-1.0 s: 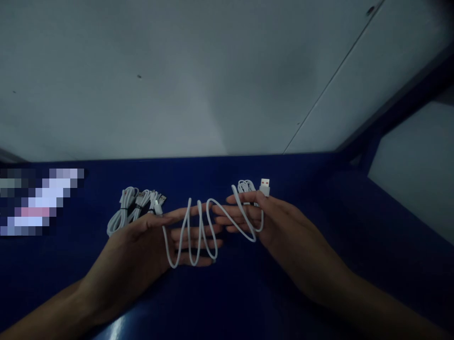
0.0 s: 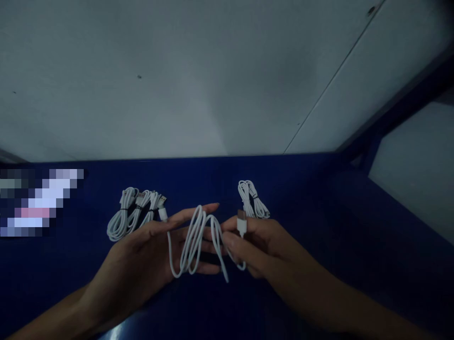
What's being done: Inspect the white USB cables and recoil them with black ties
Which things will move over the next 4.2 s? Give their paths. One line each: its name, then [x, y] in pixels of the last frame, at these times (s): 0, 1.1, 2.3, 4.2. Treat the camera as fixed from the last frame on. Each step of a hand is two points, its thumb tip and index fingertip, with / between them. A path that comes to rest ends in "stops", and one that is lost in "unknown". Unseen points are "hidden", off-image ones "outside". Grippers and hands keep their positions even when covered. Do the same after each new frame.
white USB cable: [202, 241] [197, 256] [218, 306] [218, 305]
left hand: [173, 222]/[209, 208] [196, 248]/[226, 242] [219, 282]/[228, 327] [210, 293]/[222, 308]
right hand: [218, 230]/[216, 255] [208, 263]/[199, 238] [227, 282]/[244, 317] [226, 262]/[241, 297]

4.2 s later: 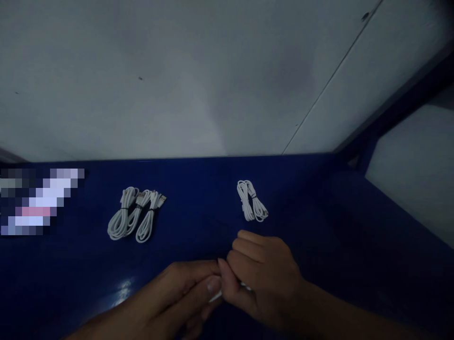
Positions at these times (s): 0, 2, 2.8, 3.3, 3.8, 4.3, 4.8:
white USB cable: [217, 296] [195, 224] [204, 234] [203, 233] [209, 245] [204, 237] [202, 253]
black twist tie: hidden hidden [192, 235] [196, 241] [203, 252] [195, 240] [204, 247]
left hand: [210, 284]/[221, 300] [195, 240]/[194, 247] [195, 258]/[198, 255] [186, 244]/[198, 240] [195, 255]/[207, 268] [206, 245]/[213, 225] [198, 235]/[210, 211]
right hand: [224, 255]/[239, 289] [234, 227]/[232, 241] [222, 247]/[220, 260] [221, 251]/[221, 262] [202, 263]/[199, 260] [205, 248]/[202, 258] [217, 251]/[216, 271]

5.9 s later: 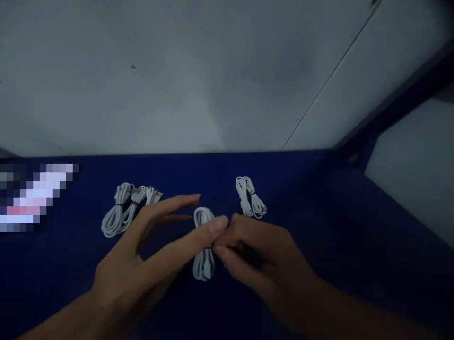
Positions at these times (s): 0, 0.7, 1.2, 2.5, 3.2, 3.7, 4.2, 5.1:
white USB cable: [204, 246] [200, 250] [205, 261] [198, 246] [209, 245] [204, 283] [226, 249] [205, 240]
black twist tie: [211, 246] [206, 247] [212, 242] [200, 247] [209, 247] [204, 283] [219, 250] [206, 240]
right hand: [219, 252]/[233, 272] [222, 253]/[212, 277] [220, 241]/[217, 262] [205, 258]/[206, 250] [211, 249]/[220, 252] [200, 298]/[217, 247] [206, 268]/[229, 259] [208, 243]/[197, 247]

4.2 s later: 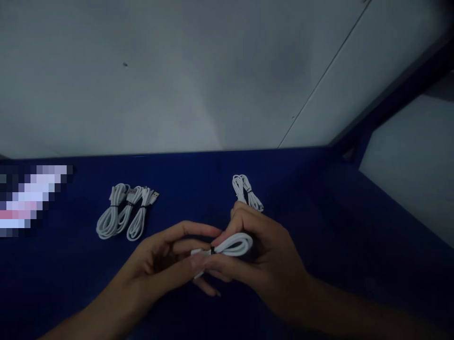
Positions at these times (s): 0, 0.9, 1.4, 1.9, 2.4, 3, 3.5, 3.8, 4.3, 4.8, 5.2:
white USB cable: [220, 249] [197, 241] [202, 251] [246, 188] [243, 195] [243, 195] [238, 185] stops
white USB cable: [142, 212] [142, 212] [142, 212] [142, 212] [142, 212] [142, 212] [142, 212] [142, 212] [142, 212] [140, 207] [176, 223]
black twist tie: [213, 250] [201, 240] [206, 249] [250, 184] [245, 188] stops
left hand: [210, 254]/[220, 238] [190, 220]/[196, 239] [193, 224]/[206, 221] [186, 223]/[200, 216] [185, 224]/[200, 218] [178, 228]/[186, 228] unknown
right hand: [197, 269]/[222, 260] [200, 244]/[190, 248] [193, 258]/[194, 255] [240, 185]/[242, 181] [240, 184]/[245, 185] [244, 187]/[246, 182] [260, 213]/[250, 186] [261, 215]/[249, 186] [259, 213]/[247, 187] [261, 187]/[251, 174] [199, 220]/[199, 241]

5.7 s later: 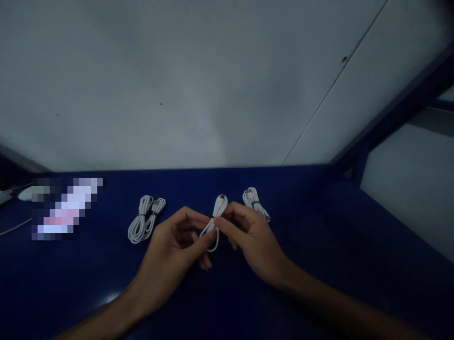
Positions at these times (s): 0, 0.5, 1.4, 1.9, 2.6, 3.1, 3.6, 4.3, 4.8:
white USB cable: [214, 219] [228, 219] [216, 214] [209, 200] [212, 212] [213, 206] [211, 211] stops
left hand: [220, 234]/[211, 226] [229, 241]/[227, 231] [211, 232]/[214, 218] [200, 208]/[203, 230] [215, 219]/[215, 218] [215, 218]/[211, 217] [212, 214]/[210, 217] [212, 218]/[212, 223] [209, 216]/[210, 221]
right hand: [212, 217]/[212, 227] [231, 227]/[245, 237] [223, 232]/[223, 244] [223, 224]/[224, 236] [234, 207]/[236, 225] [238, 211]/[240, 226] [233, 211]/[229, 207] [231, 208]/[233, 217] [233, 221]/[233, 229]

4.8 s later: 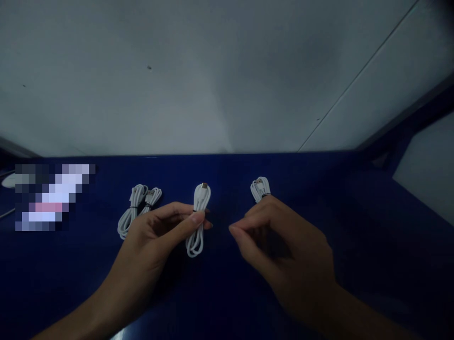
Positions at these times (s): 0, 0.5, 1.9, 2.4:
white USB cable: [198, 218] [201, 215] [206, 224] [205, 219]
left hand: [203, 216]/[204, 221] [208, 224]/[206, 219] [210, 220]/[213, 225] [211, 221]/[212, 218]
right hand: [237, 225]/[237, 239] [240, 225]/[223, 235] [227, 222]/[223, 227] [219, 231]/[220, 243]

